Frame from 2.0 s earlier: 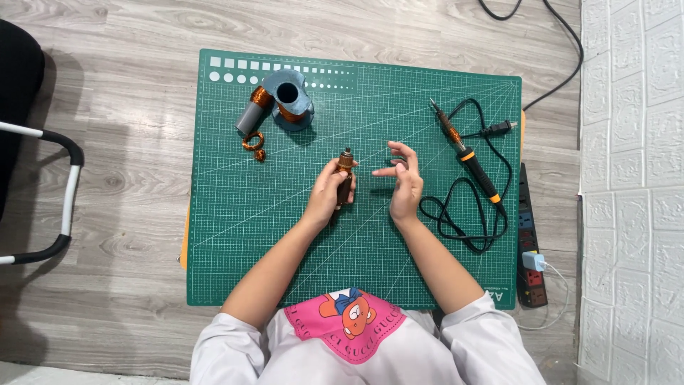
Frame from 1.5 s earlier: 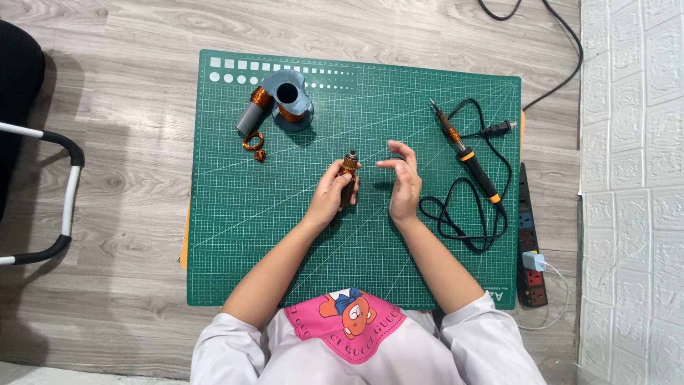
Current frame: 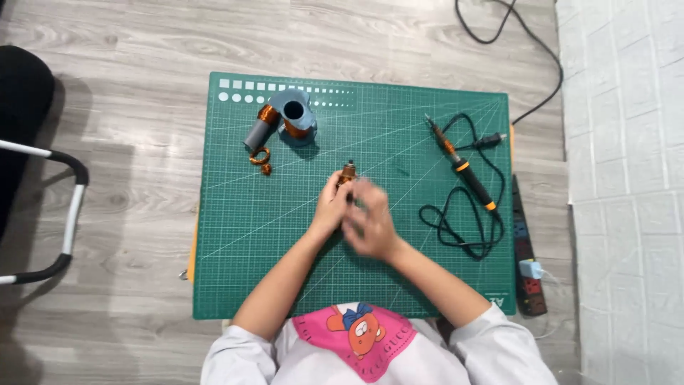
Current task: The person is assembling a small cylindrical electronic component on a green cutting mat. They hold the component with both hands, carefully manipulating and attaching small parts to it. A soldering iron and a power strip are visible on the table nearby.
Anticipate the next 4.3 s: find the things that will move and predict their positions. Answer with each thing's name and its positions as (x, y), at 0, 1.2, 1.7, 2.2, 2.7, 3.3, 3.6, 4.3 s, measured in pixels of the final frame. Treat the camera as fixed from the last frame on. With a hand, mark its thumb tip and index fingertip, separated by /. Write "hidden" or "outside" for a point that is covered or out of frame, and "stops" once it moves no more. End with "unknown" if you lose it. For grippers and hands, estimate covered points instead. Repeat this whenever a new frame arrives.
motor armature with copper windings: (345, 186) (351, 187) (350, 186) (352, 186) (355, 190) (360, 193) stops
left hand: (349, 183)/(355, 174) (355, 186)/(362, 178) (355, 184)/(360, 177) (356, 186)/(362, 179) (368, 205)/(363, 176) stops
right hand: (341, 226)/(338, 211) (366, 205)/(367, 165) (403, 196)/(381, 168) (360, 188)/(362, 183) (368, 185)/(372, 200) stops

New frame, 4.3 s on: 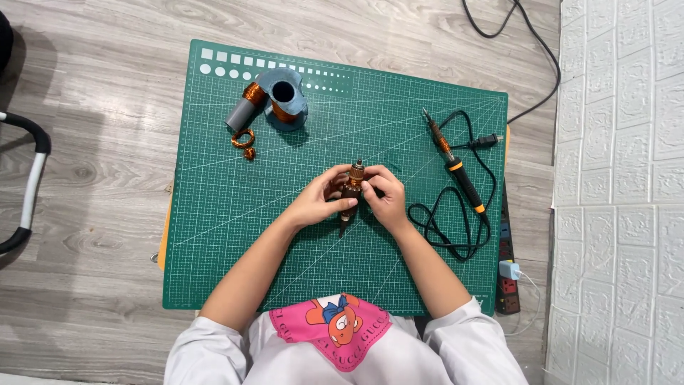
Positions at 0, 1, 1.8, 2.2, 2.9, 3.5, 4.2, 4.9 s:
right hand: (363, 181)/(366, 193) (358, 183)/(359, 185) stops

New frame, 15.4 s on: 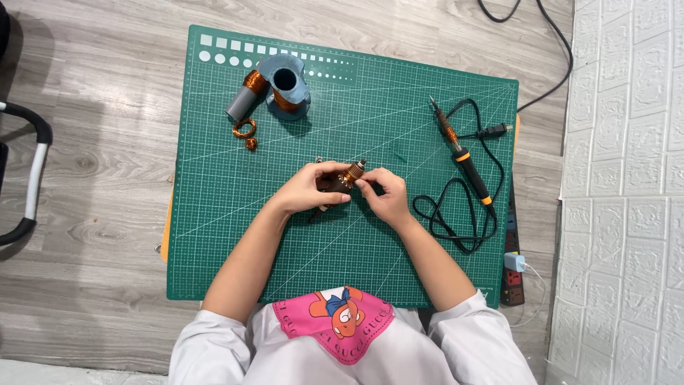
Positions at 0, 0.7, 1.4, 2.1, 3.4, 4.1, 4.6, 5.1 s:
left hand: (347, 204)/(351, 169) (344, 195)/(347, 165) (346, 197)/(355, 172) (347, 189)/(353, 160) (350, 192)/(349, 158) (347, 186)/(349, 168) (350, 183)/(351, 171) (360, 188)/(355, 174)
right hand: (356, 178)/(357, 183) (359, 177)/(358, 180) (360, 180)/(356, 181) (364, 176)/(362, 175) (363, 173)/(360, 168) stops

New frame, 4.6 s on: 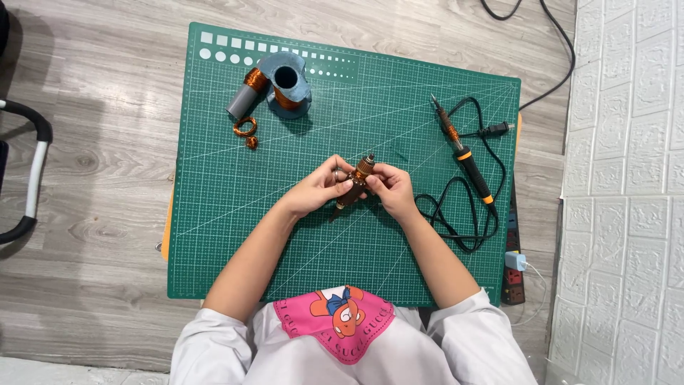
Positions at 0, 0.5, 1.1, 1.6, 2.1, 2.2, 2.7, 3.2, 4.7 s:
left hand: (351, 181)/(352, 169) (361, 186)/(355, 172) (350, 168)/(361, 180) (350, 169)/(354, 185) (349, 168)/(352, 187) (348, 169)/(352, 188) (347, 169)/(352, 189) (349, 175)/(351, 188) (355, 169)/(358, 186)

